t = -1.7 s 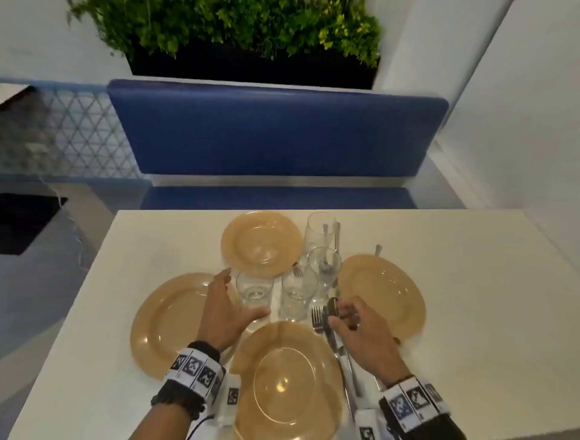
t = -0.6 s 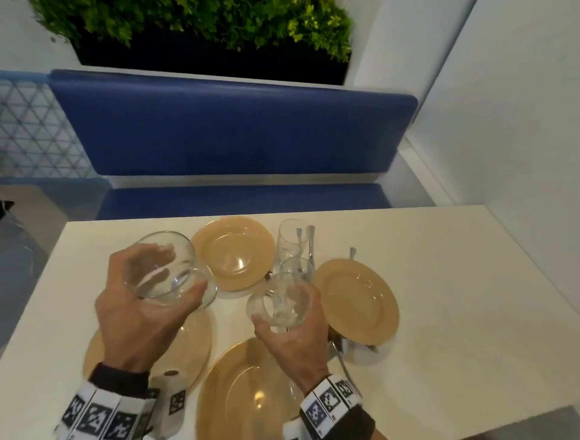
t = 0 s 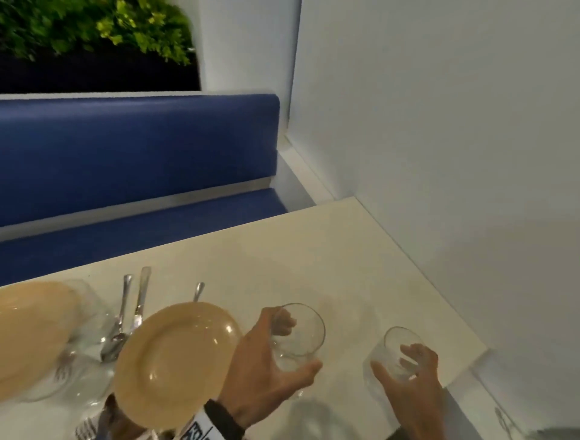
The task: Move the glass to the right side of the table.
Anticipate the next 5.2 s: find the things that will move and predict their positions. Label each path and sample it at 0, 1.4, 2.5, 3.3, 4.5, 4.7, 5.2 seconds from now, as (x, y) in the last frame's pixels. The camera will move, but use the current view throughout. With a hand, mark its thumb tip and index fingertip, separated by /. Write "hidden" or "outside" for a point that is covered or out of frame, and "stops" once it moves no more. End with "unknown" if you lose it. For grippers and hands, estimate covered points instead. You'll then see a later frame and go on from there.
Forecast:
clear drinking glass: (295, 339) (368, 234) stops
clear drinking glass: (397, 356) (393, 227) (389, 224) stops
clear drinking glass: (78, 365) (78, 365) (78, 365) (64, 383) (342, 331) (406, 311) (422, 256)
clear drinking glass: (89, 306) (89, 306) (89, 306) (89, 306) (239, 282) (348, 287) (395, 255)
left hand: (319, 369)/(293, 324) (380, 246)/(360, 231) (286, 413)/(274, 433) outside (264, 297)/(238, 251) (373, 302)/(346, 265) (422, 262)/(392, 239)
right hand: (369, 364)/(405, 346) (379, 242)/(393, 229) (339, 375)/(340, 375) (7, 423)/(56, 355) (325, 325)/(354, 312) (386, 309)/(414, 297) (411, 260)/(428, 247)

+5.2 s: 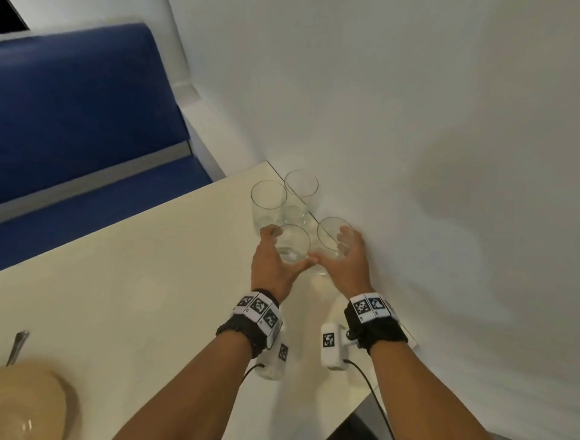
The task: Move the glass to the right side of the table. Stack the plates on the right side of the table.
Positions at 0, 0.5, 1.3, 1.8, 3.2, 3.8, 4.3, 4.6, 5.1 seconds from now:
clear drinking glass: (331, 243) (324, 230) (319, 222) stops
clear drinking glass: (292, 249) (288, 246) (288, 237) stops
tan plate: (20, 410) (20, 410) (20, 410) (20, 410) (20, 410) (18, 432) outside outside outside
left hand: (318, 260)/(282, 231) (304, 263)/(276, 248) (293, 262)/(262, 248) (171, 398)/(152, 426) outside outside outside outside outside
right hand: (311, 255)/(339, 229) (303, 255)/(325, 229) (312, 265)/(331, 243) (185, 404)/(168, 429) outside outside outside outside outside

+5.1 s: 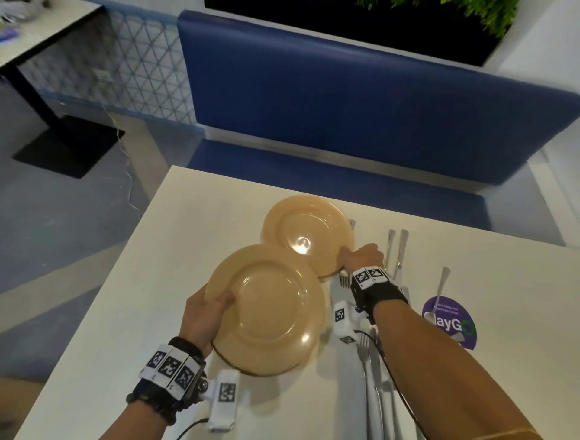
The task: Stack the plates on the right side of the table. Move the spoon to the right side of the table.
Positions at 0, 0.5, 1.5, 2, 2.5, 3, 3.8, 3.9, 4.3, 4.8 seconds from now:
large tan plate: (266, 314) (292, 317) outside outside outside outside hidden hidden hidden hidden
large tan plate: (266, 312) (292, 315) outside outside outside outside hidden hidden hidden hidden
tan plate: (266, 307) (288, 307) outside outside outside outside hidden hidden hidden hidden
tan plate: (307, 234) (378, 233) outside outside outside outside stops
left hand: (233, 295)/(234, 285) (258, 292)/(257, 285) outside outside outside outside (377, 335)/(365, 338) (367, 329)/(356, 332) (357, 338)/(349, 341) (395, 326)/(388, 314)
right hand: (341, 252)/(359, 258) (428, 240)/(431, 234) outside outside outside outside (473, 435)/outside outside (432, 399)/(441, 412) (403, 401)/(412, 404)

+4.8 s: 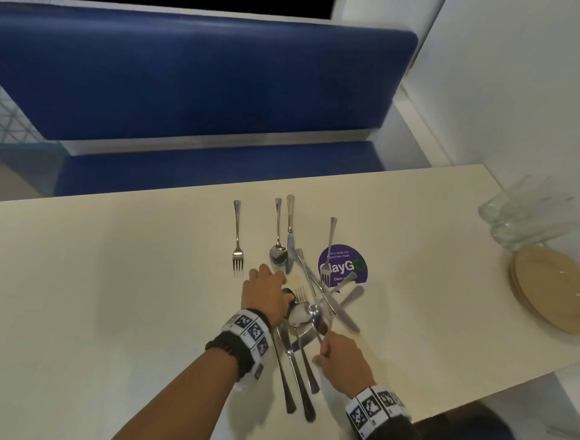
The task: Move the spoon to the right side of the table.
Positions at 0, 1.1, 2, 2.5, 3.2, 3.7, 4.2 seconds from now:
metal spoon: (300, 340) (259, 289) (263, 301) (246, 295) (238, 313) (207, 305) (249, 293)
metal spoon: (323, 298) (324, 301) (313, 304) (271, 322) (239, 314) (207, 305) (249, 293)
metal spoon: (278, 233) (278, 233) (278, 233) (278, 233) (278, 233) (273, 233) (257, 255)
left hand: (291, 289)/(285, 280) (254, 263)/(268, 279) (266, 267)/(282, 285) (264, 273)/(262, 290) (233, 296)/(240, 299) (205, 284)/(221, 290) (245, 272)/(262, 271)
right hand: (314, 352)/(321, 351) (298, 301)/(298, 314) (297, 298)/(300, 296) (274, 342)/(272, 353) (245, 296)/(259, 303) (266, 251)/(262, 244) (252, 250)/(253, 253)

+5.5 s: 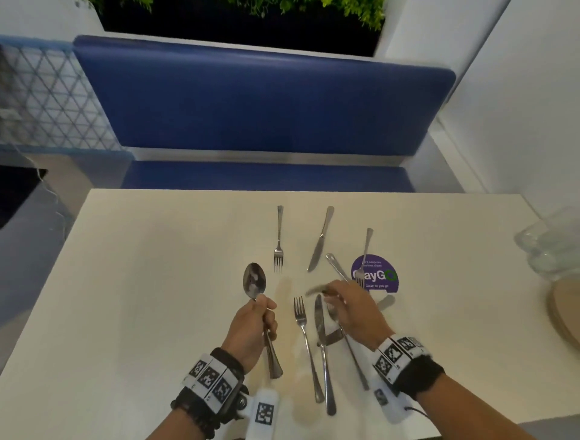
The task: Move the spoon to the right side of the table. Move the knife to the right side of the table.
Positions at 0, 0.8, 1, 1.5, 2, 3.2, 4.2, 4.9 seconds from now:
metal spoon: (262, 313) (317, 302) (338, 301) (408, 292) (498, 292) (513, 249) (514, 259) (514, 259)
metal spoon: (262, 313) (324, 299) (352, 297) (450, 282) (549, 282) (543, 240) (557, 243) hidden
metal spoon: (262, 313) (320, 300) (344, 300) (431, 286) (531, 286) (538, 242) (557, 243) hidden
metal spoon: (330, 301) (333, 299) (357, 298) (450, 282) (549, 282) (543, 240) (557, 243) hidden
left hand: (262, 296)/(273, 308) (314, 289)/(331, 298) (337, 287)/(347, 300) (408, 279)/(417, 289) (495, 283)/(493, 285) (504, 238)/(499, 232) (490, 285)/(470, 292) (329, 339)/(307, 348)
right hand: (326, 298)/(321, 295) (316, 295)/(325, 304) (340, 302)/(353, 311) (404, 328)/(409, 350) (509, 327)/(514, 337) (525, 269)/(518, 267) (450, 304)/(444, 292) (362, 336)/(351, 317)

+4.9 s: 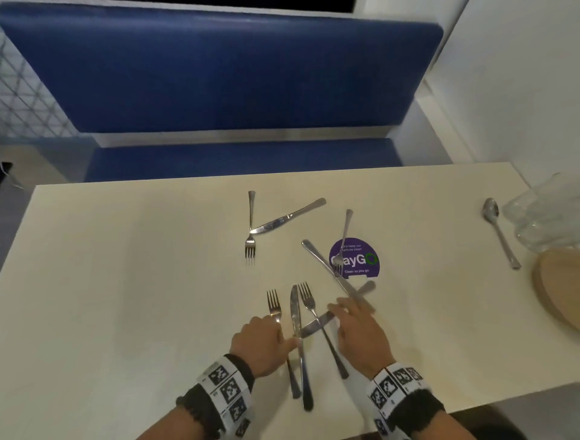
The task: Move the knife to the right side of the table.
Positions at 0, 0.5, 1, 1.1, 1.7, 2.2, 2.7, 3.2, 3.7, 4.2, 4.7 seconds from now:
metal table knife: (301, 347) (294, 349) (295, 344) (296, 344) (295, 301) (287, 305) (257, 300) (259, 301) (236, 285) (195, 295) (253, 272)
metal table knife: (336, 275) (335, 279) (342, 297) (350, 294) (342, 318) (289, 304) (258, 300) (261, 301) (238, 285) (195, 295) (253, 272)
metal table knife: (335, 311) (335, 311) (335, 311) (335, 311) (335, 311) (335, 311) (336, 325) (367, 297) (225, 279) (169, 289) (236, 264)
metal table knife: (288, 217) (288, 217) (288, 217) (288, 217) (288, 217) (288, 217) (288, 217) (288, 217) (288, 217) (295, 227) (280, 253)
left hand: (302, 336)/(279, 346) (305, 352)/(290, 344) (302, 352)/(293, 339) (301, 352)/(293, 341) (294, 312)/(293, 319) (285, 302)/(293, 323) (267, 292)/(265, 320) (274, 298)/(278, 308) (245, 274)/(251, 291) (205, 277)/(199, 298) (254, 249)/(276, 271)
right hand: (339, 327)/(329, 307) (357, 309)/(352, 296) (364, 329)/(359, 318) (374, 318)/(368, 306) (346, 266)/(349, 280) (322, 266)/(328, 271) (352, 358)/(353, 345) (378, 329)/(378, 339) (274, 250)/(271, 254) (302, 225)/(294, 220) (269, 264)/(275, 264)

